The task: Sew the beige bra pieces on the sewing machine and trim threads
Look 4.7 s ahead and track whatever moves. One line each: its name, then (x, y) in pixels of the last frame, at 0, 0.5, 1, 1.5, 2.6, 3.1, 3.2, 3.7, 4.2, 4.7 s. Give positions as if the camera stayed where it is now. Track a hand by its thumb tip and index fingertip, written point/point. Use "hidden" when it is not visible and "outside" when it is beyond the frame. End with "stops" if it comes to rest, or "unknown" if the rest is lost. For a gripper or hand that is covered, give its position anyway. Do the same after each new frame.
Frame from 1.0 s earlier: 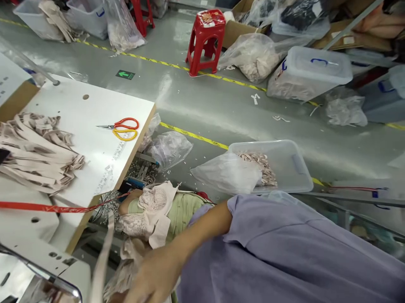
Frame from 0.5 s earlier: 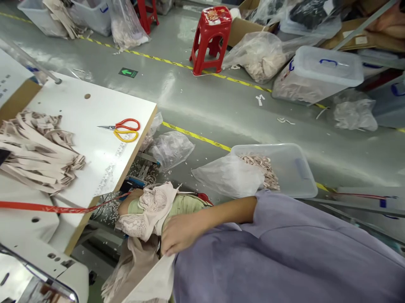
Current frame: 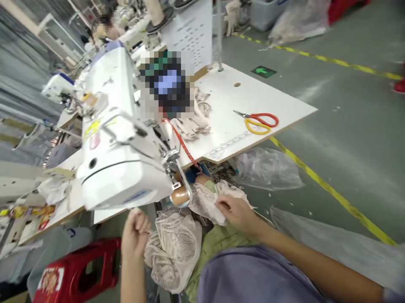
beige lace bra piece: (206, 202) (196, 240) (206, 244) (218, 249) (189, 218) (195, 199) (198, 197) (181, 237) (179, 228) (180, 228)
left hand: (133, 209)/(141, 212) (192, 229)/(194, 229) unknown
right hand: (217, 203)/(214, 203) (187, 227)/(184, 224) unknown

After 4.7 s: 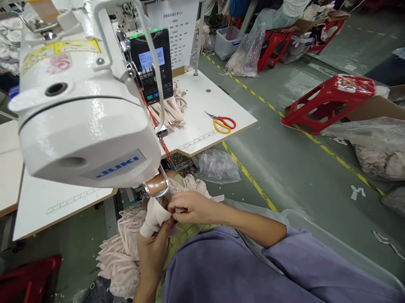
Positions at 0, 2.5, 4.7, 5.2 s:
beige lace bra piece: (156, 217) (148, 210) (155, 188) (140, 205)
left hand: (171, 219)/(167, 212) (154, 218)/(141, 194) unknown
right hand: (175, 214)/(171, 217) (160, 190)/(159, 189) (166, 182)/(159, 177) (150, 162)/(147, 153)

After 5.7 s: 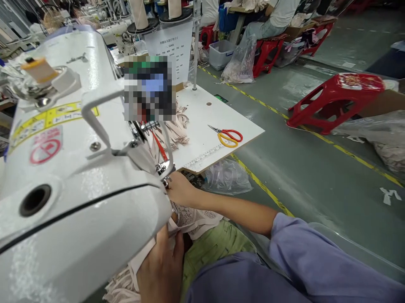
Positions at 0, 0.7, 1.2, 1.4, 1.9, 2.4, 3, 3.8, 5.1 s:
red and yellow scissors: (227, 136) (227, 136) (227, 136) (227, 136) (227, 136) (227, 136) (227, 136) (232, 184) (199, 255)
beige lace bra piece: (155, 244) (164, 227) (163, 233) (165, 232) (200, 231) (180, 248) (175, 247) (170, 256) (168, 261)
left hand: (174, 233)/(161, 211) (177, 234)/(162, 209) (176, 236)/(159, 213) (176, 234)/(143, 220) (208, 281)/(209, 256) (177, 244)/(182, 260) (175, 243)/(182, 250) (167, 245)/(173, 244) (164, 250)/(169, 260)

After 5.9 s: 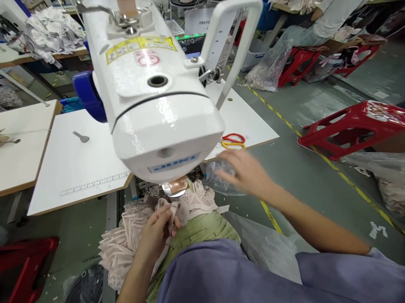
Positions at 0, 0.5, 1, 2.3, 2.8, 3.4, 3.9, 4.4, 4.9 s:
beige lace bra piece: (172, 215) (200, 203) (192, 208) (189, 186) (186, 184) (184, 187) (183, 185) (205, 205) (226, 216)
beige bra strap: hidden (198, 177) (194, 177) hidden hidden hidden hidden (198, 181) (206, 216)
left hand: (174, 208)/(179, 215) (180, 217)/(175, 205) unknown
right hand: (216, 176)/(209, 164) (198, 185)/(202, 189) (192, 191)/(189, 194) unknown

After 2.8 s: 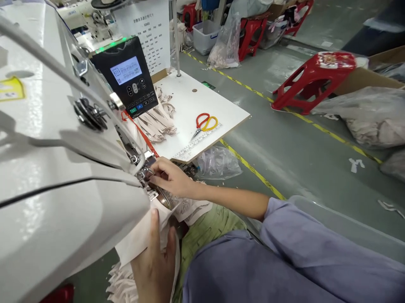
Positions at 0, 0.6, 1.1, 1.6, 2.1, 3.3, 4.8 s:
beige lace bra piece: (155, 223) (155, 226) (151, 229) (180, 243) (201, 258) (213, 206) (180, 191)
beige bra strap: hidden hidden hidden (177, 201) (192, 244) (241, 153) hidden
left hand: (166, 229)/(152, 211) (169, 230)/(154, 211) (171, 230)/(136, 224) (207, 252)/(183, 234) (187, 257)/(183, 233) (164, 235)/(159, 223) unknown
right hand: (150, 180)/(150, 177) (161, 179)/(161, 179) (162, 192)/(161, 188) (183, 218)/(186, 218) (199, 246)/(199, 247) (257, 157)/(245, 161) outside

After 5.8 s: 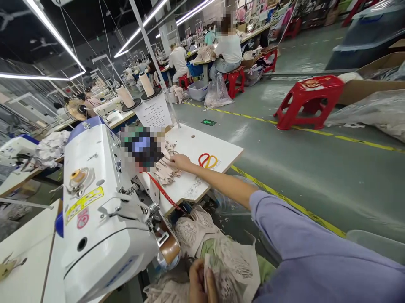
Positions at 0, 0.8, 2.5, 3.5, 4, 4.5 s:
beige lace bra piece: (231, 268) (197, 259) (192, 264) (189, 264) (189, 265) (189, 261)
beige bra strap: (168, 162) (180, 221) hidden hidden hidden hidden
left hand: (208, 267)/(207, 261) (187, 269)/(186, 248) (180, 274)/(183, 257) (172, 264)/(174, 250) (173, 264)/(175, 253) (169, 268)/(172, 259)
right hand: (167, 166)/(170, 166) (179, 230)/(182, 235) unknown

